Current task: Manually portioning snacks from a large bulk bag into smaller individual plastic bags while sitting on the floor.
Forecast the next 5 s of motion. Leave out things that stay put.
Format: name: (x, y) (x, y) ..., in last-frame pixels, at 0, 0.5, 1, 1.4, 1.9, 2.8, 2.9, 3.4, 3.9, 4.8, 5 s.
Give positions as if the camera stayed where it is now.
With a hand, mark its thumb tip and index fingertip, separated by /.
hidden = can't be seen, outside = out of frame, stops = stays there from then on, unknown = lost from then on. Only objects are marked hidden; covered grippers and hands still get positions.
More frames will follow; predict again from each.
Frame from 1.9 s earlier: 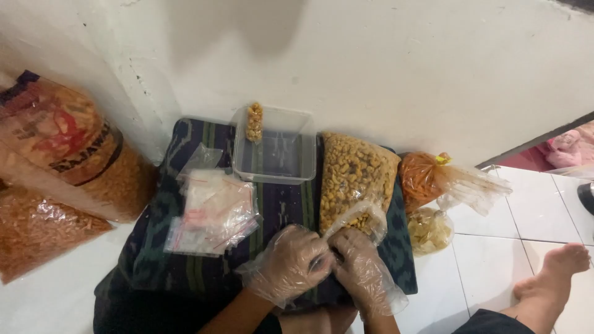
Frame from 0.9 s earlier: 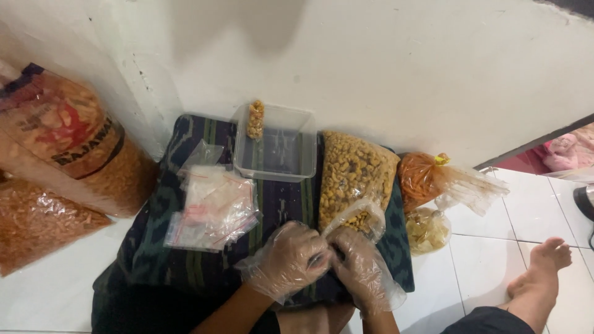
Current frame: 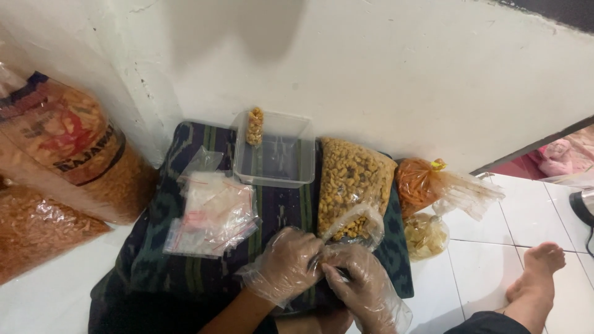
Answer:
right hand: (327, 267)/(326, 264) (330, 264)/(322, 252) (327, 256)/(326, 245) (324, 255)/(326, 248) (319, 256)/(322, 249) (336, 248)/(333, 235) (337, 249)/(333, 235) (330, 249)/(331, 244) (329, 253)/(330, 238) (327, 262)/(328, 238) (324, 261)/(327, 238)

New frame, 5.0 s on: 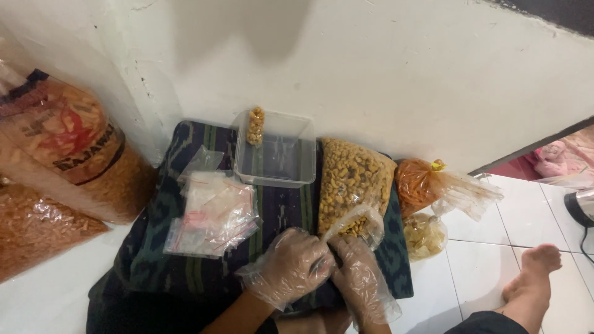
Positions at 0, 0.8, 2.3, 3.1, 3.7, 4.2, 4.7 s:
right hand: (325, 261)/(328, 238) (323, 258)/(326, 241) (321, 257)/(326, 249) (327, 253)/(325, 246) (329, 258)/(332, 256) (329, 250)/(328, 237) (327, 250)/(328, 238)

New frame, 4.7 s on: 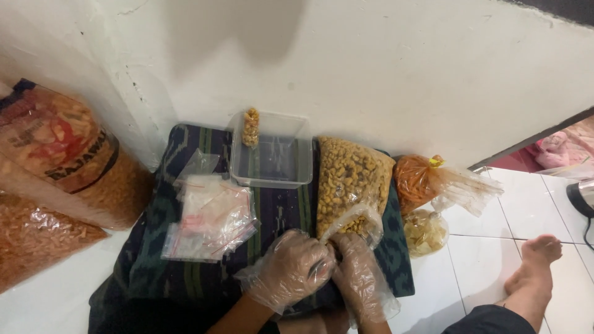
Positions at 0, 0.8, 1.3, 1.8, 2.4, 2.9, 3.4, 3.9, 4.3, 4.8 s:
right hand: (326, 251)/(327, 238) (329, 249)/(328, 241) (328, 250)/(331, 242) (331, 250)/(331, 241) (328, 254)/(327, 241) (333, 249)/(329, 245) (336, 245)/(335, 227) (333, 245)/(333, 234) stops

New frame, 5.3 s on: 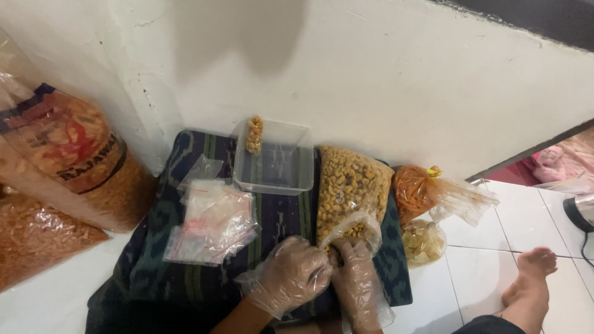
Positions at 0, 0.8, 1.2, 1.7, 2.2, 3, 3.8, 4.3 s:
right hand: (332, 254)/(332, 243) (335, 252)/(332, 243) (330, 253)/(333, 242) (327, 265)/(327, 249) (324, 263)/(329, 245) (329, 252)/(329, 246) (337, 256)/(330, 245) (325, 259)/(326, 249)

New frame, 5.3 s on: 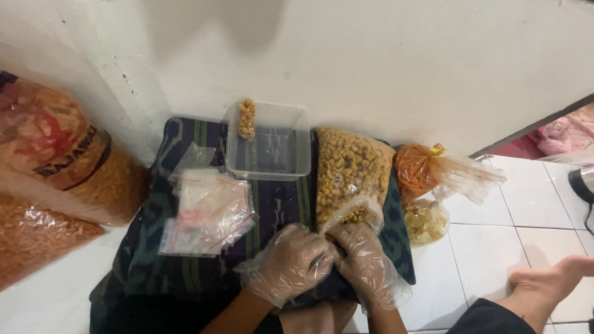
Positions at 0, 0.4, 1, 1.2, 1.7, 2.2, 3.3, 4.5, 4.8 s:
right hand: (325, 247)/(327, 234) (325, 249)/(325, 235) (324, 253)/(326, 236) (323, 252)/(326, 232) (329, 242)/(324, 235) (319, 251)/(328, 246) (333, 242)/(328, 232) (327, 249)/(324, 238) (329, 250)/(322, 241)

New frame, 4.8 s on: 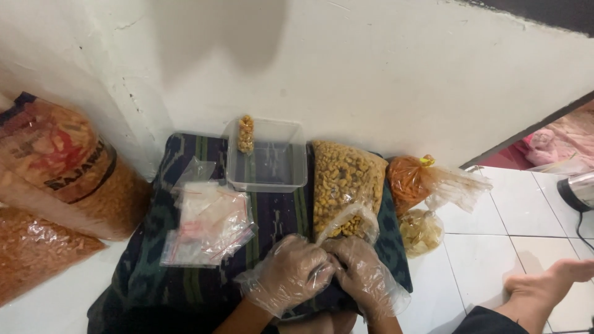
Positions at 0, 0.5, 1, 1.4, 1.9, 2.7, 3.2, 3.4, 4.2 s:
right hand: (327, 258)/(320, 250) (328, 249)/(328, 237) (333, 244)/(332, 235) (335, 246)/(331, 235) (322, 259)/(324, 245) (331, 248)/(329, 239) (330, 253)/(325, 244) (328, 255)/(325, 244) (342, 243)/(336, 234)

